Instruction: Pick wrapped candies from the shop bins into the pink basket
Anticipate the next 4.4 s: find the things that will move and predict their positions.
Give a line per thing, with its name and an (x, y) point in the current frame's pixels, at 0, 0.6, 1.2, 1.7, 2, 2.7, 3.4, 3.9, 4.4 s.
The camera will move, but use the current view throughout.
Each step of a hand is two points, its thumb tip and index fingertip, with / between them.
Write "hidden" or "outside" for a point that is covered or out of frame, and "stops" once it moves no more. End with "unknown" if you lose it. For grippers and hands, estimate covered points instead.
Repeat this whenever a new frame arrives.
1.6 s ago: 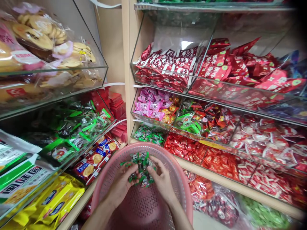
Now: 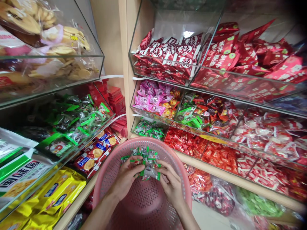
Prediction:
green-edged wrapped candy: (152, 170) (152, 172) (152, 151) (149, 150) (150, 152) (150, 152) hidden hidden hidden
green-edged wrapped candy: (138, 164) (137, 175) (137, 184) (139, 178) (140, 167) (142, 176) (141, 174) (142, 187) (144, 181)
left hand: (145, 165)/(142, 159) (144, 173)/(138, 169) (145, 182)/(139, 178) (132, 168)/(138, 169) unknown
right hand: (160, 175)/(155, 171) (154, 173)/(153, 173) (154, 149)/(153, 149) (154, 147)/(152, 146) (148, 162)/(147, 168) (149, 177)/(148, 186) (144, 181)/(143, 190) (152, 191)/(144, 188) (147, 179)/(145, 179)

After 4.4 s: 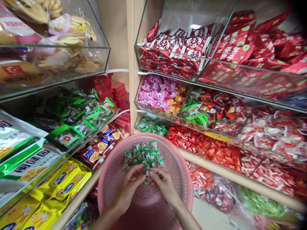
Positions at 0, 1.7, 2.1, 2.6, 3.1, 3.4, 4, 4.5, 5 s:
green-edged wrapped candy: hidden hidden (156, 134) (150, 158) (151, 158) (151, 158) (157, 164) (158, 170) (156, 170)
left hand: (146, 176)/(145, 166) (127, 159)/(123, 153) (131, 154)/(130, 149) (142, 155)/(143, 156) (141, 157)/(143, 158) (138, 157)/(140, 156) (143, 175)/(143, 168) (153, 177)/(155, 183) (151, 180)/(153, 185)
right hand: (150, 172)/(147, 172) (163, 134)/(163, 134) (162, 137)/(160, 142) (159, 161)/(156, 158) (162, 156)/(158, 158) (161, 154)/(158, 154) (163, 158)/(150, 157) (160, 159)/(158, 161) (158, 159)/(157, 160)

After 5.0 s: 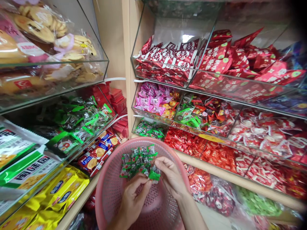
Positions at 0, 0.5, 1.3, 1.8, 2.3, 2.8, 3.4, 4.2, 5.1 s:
green-edged wrapped candy: (153, 173) (142, 170) (130, 156) hidden hidden hidden hidden hidden hidden
green-edged wrapped candy: hidden hidden hidden hidden hidden (143, 145) (142, 154) (137, 167) (141, 168)
left hand: (149, 183)/(151, 189) (139, 171)/(138, 175) (131, 155)/(125, 162) (131, 157)/(126, 165) (129, 160)/(125, 169) (133, 147)/(136, 146) (136, 150)/(137, 152) (130, 161)/(130, 163) (135, 171)/(135, 172)
right hand: (156, 162)/(155, 163) (150, 168)/(148, 165) (156, 164)/(153, 163) (153, 134)/(148, 133) (148, 129)/(146, 130) (151, 147)/(152, 147) (148, 154)/(146, 155) (143, 167)/(142, 171) (146, 158)/(147, 158)

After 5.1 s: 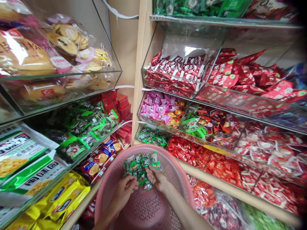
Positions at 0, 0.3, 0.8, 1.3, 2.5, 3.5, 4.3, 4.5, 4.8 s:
green-edged wrapped candy: hidden hidden hidden hidden (145, 165) (143, 169) (145, 175) stops
left hand: (138, 179)/(138, 181) (138, 179)/(138, 181) (138, 182)/(138, 186) (137, 180)/(137, 184) (141, 168)/(141, 164) (135, 169)/(135, 172) (141, 180)/(141, 182) stops
right hand: (149, 166)/(150, 167) (151, 167)/(152, 170) (152, 141)/(149, 140) (152, 137)/(149, 138) (147, 160)/(146, 163) (150, 162)/(149, 166) (151, 177)/(148, 182) stops

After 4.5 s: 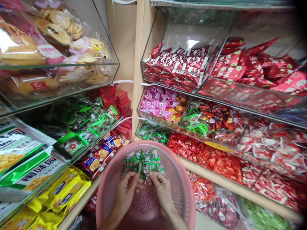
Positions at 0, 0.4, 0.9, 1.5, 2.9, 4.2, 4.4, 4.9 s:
green-edged wrapped candy: (145, 171) (146, 171) (142, 194) (141, 157) hidden hidden hidden hidden
green-edged wrapped candy: hidden hidden hidden hidden hidden (147, 160) (145, 161) (128, 155)
right hand: (150, 173)/(148, 178) (152, 172)/(150, 179) (152, 191)/(145, 187) (158, 192)/(153, 183) (158, 135)/(157, 134) (152, 164)/(150, 159) (154, 171)/(148, 165) (158, 168)/(152, 161)

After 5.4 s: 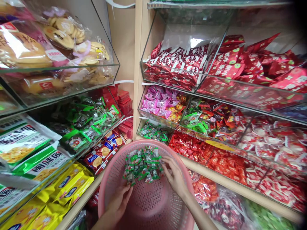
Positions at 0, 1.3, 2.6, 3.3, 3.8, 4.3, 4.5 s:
left hand: (129, 184)/(127, 182) (143, 152)/(139, 151) unknown
right hand: (164, 166)/(160, 161) (169, 168)/(165, 165) (163, 132)/(161, 133) (157, 158)/(157, 156) (159, 155)/(161, 161) (158, 157)/(160, 160) (159, 156)/(163, 159)

